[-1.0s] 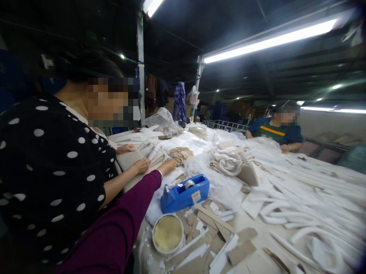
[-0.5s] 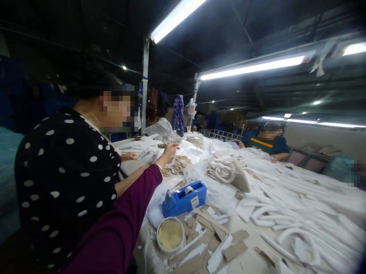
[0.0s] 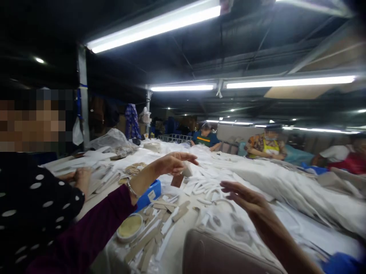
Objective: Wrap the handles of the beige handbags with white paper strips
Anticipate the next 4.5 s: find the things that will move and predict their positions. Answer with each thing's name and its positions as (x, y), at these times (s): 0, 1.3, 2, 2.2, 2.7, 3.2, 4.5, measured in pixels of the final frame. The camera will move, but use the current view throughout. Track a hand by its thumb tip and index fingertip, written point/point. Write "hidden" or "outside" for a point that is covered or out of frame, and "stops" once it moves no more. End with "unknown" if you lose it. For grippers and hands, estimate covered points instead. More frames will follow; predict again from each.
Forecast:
brown hang tag with string: (177, 180) outside (289, 238) (284, 223) (251, 210) (253, 217) (233, 195)
left hand: (184, 168)/(197, 159) (314, 225)/(297, 224) (273, 186)/(271, 188) (254, 179)/(255, 180) (230, 208)/(232, 208) (231, 213)/(230, 209) (229, 191)/(227, 190)

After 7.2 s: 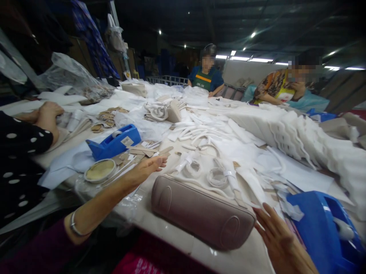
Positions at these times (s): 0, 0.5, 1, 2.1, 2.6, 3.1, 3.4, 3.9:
beige handbag with wrapped handles: (203, 198) (198, 196) (186, 196) (161, 198) (161, 204) (158, 203) (159, 207) (163, 207)
left hand: (163, 160)/(169, 160) (162, 185)/(167, 169) (154, 170)/(166, 170) (168, 183)/(171, 181) (169, 183)/(174, 180) (172, 183)/(175, 169) (173, 178)/(174, 177) (172, 179)/(175, 176)

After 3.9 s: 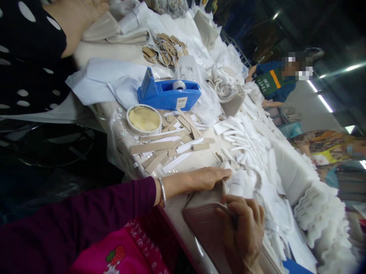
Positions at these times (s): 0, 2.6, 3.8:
beige handbag with wrapped handles: (212, 221) (273, 263) (242, 245)
right hand: (223, 208)/(227, 213) outside (242, 203)/(244, 216)

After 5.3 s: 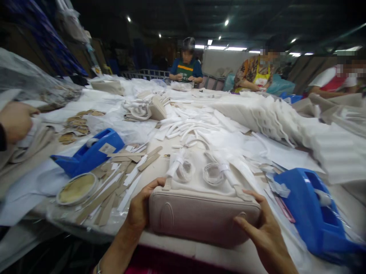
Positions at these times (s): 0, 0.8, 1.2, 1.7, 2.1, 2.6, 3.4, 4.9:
beige handbag with wrapped handles: (201, 202) (198, 200) (197, 202) (195, 198) (196, 194) (202, 196) (191, 180) (197, 198)
left hand: (157, 190)/(166, 186) (173, 185)/(170, 188) (173, 186)/(176, 177) (178, 191)/(188, 186) (194, 162)/(201, 161) (203, 154)/(202, 155) (199, 167)/(202, 175) (213, 201)/(212, 189)
right hand: (235, 213)/(243, 193) (226, 197)/(234, 186) (224, 198)/(224, 185) (198, 190)/(188, 189) (195, 190)/(185, 184) (194, 187)/(189, 190) (201, 177)/(192, 178) (273, 202)/(264, 200)

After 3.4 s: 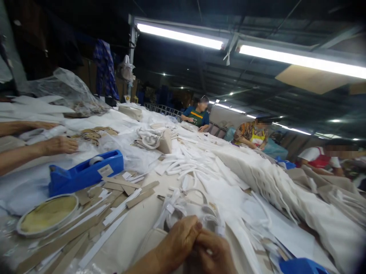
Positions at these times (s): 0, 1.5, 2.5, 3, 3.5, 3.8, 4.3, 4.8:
beige handbag with wrapped handles: (186, 240) (187, 270) (191, 261) (196, 261) (189, 273) outside outside outside
left hand: (199, 224)/(199, 235) outside/(209, 262) unknown
right hand: (199, 239)/(188, 237) outside outside outside/(242, 271) (239, 269)/(237, 273) outside/(229, 272) outside/(213, 256) outside/(206, 273)

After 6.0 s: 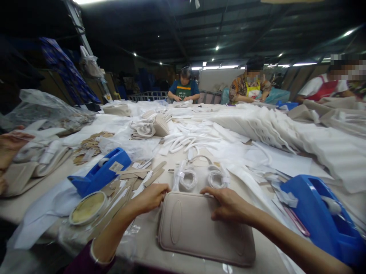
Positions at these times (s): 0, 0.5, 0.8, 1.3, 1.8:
left hand: (163, 194)/(171, 194) (204, 164)/(205, 165) stops
right hand: (215, 217)/(204, 197) (212, 218)/(198, 194) (212, 219)/(198, 194) (223, 205)/(212, 200) (273, 221)/(256, 218)

